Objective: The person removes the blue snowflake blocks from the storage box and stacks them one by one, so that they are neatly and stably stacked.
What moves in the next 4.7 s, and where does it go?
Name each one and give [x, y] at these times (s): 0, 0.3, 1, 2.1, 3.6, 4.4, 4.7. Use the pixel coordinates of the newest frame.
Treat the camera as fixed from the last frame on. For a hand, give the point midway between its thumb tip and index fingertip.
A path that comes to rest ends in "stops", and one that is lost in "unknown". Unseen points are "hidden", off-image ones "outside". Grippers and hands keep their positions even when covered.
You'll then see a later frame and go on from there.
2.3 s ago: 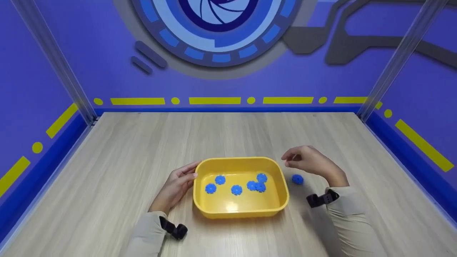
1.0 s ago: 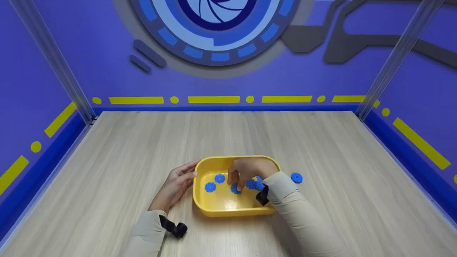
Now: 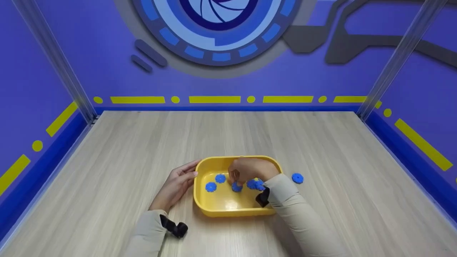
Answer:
blue snowflake block: [236, 188] [237, 186] [247, 173] [285, 163] [298, 176] stops
right hand: [239, 187] [240, 185] [250, 172] [290, 163] [303, 175] [302, 175] [301, 172]

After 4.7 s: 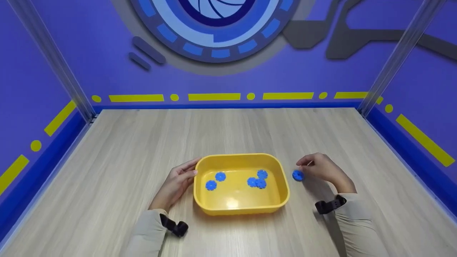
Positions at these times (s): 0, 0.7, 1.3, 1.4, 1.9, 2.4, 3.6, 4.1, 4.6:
blue snowflake block: [252, 182] [252, 182] [252, 182] [252, 182] [252, 182] [251, 182] [249, 182] [250, 174] [255, 166]
right hand: [301, 169] [281, 161] [261, 171] [259, 172] [254, 179] [254, 185] [251, 180] [252, 173] [258, 165]

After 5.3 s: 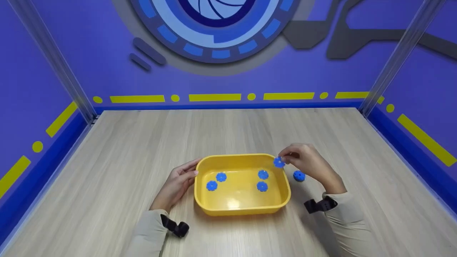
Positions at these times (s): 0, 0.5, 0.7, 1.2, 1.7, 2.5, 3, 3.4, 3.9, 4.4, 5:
blue snowflake block: [279, 162] [294, 165] [296, 168] [300, 173] stops
right hand: [283, 161] [298, 165] [300, 167] [304, 171] [305, 173] [304, 171] [297, 164] [279, 160] [245, 167] [225, 178] [216, 186]

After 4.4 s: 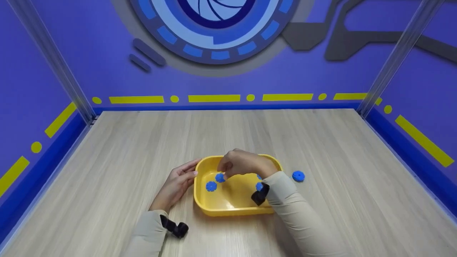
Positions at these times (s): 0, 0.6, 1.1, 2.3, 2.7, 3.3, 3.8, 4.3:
blue snowflake block: [211, 186] [211, 186] [213, 188] [232, 183] [242, 177] [257, 169] [274, 163] [289, 167]
right hand: [224, 178] [215, 187] [217, 190] [236, 182] [244, 176] [259, 168] [277, 162] [293, 167]

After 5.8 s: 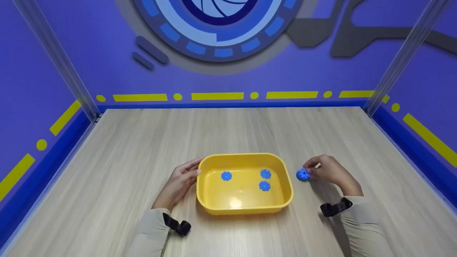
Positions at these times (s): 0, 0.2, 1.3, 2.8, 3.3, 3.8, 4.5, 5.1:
blue snowflake block: [266, 173] [266, 173] [266, 173] [265, 175] [258, 178] [253, 183] [254, 184] [258, 172]
right hand: [308, 173] [308, 172] [296, 160] [263, 175] [261, 179] [257, 185] [257, 183] [259, 173]

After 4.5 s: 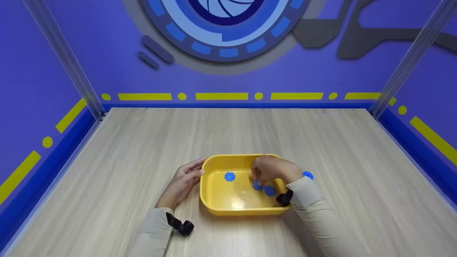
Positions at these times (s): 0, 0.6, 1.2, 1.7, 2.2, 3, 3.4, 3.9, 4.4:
blue snowflake block: [258, 185] [261, 174] [273, 167] [289, 167] [301, 167] [307, 173] stops
right hand: [261, 185] [263, 174] [276, 166] [293, 168] [306, 168] [312, 172] stops

